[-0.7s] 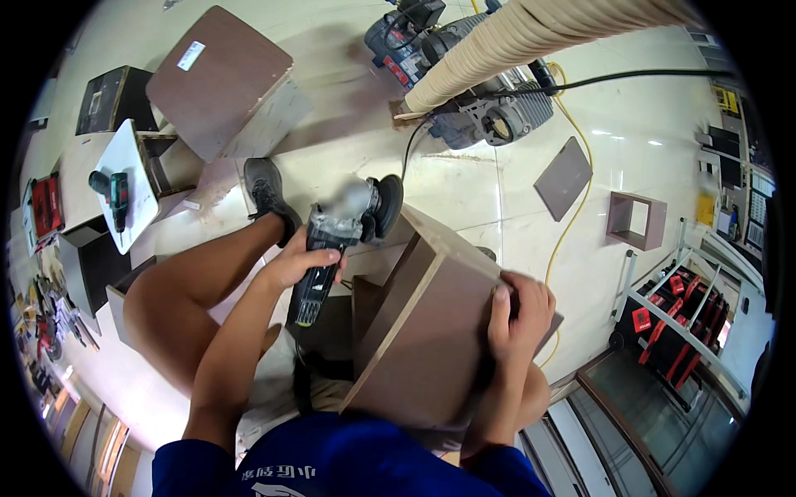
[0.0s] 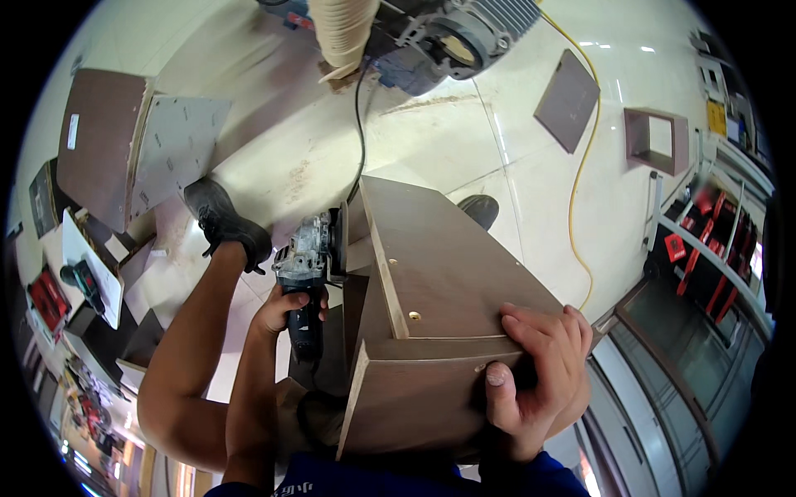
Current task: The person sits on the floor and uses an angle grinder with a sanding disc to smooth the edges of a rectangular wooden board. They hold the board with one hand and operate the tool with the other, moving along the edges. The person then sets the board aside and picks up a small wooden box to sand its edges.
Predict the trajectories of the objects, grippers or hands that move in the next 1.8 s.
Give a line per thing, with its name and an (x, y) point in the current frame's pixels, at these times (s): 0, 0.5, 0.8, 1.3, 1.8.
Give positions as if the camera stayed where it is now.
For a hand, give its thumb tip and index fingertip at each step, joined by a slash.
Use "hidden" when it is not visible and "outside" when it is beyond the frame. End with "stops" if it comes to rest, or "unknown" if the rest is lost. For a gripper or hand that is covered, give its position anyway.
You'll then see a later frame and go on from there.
angle grinder with sanding disc: (306, 276) (304, 275) (243, 226) (282, 208) (335, 215)
large brown wooden box: (435, 323) (432, 342) (430, 360) (450, 343) (466, 315)
left hand: (305, 299)/(319, 287) (302, 290)/(316, 276) (247, 229)/(244, 219) (284, 197)/(289, 199) (342, 218)/(341, 216)
right hand: (480, 363)/(512, 327) (475, 365)/(505, 324) (504, 351)/(530, 318) (546, 342)/(565, 315) (556, 349)/(564, 322)

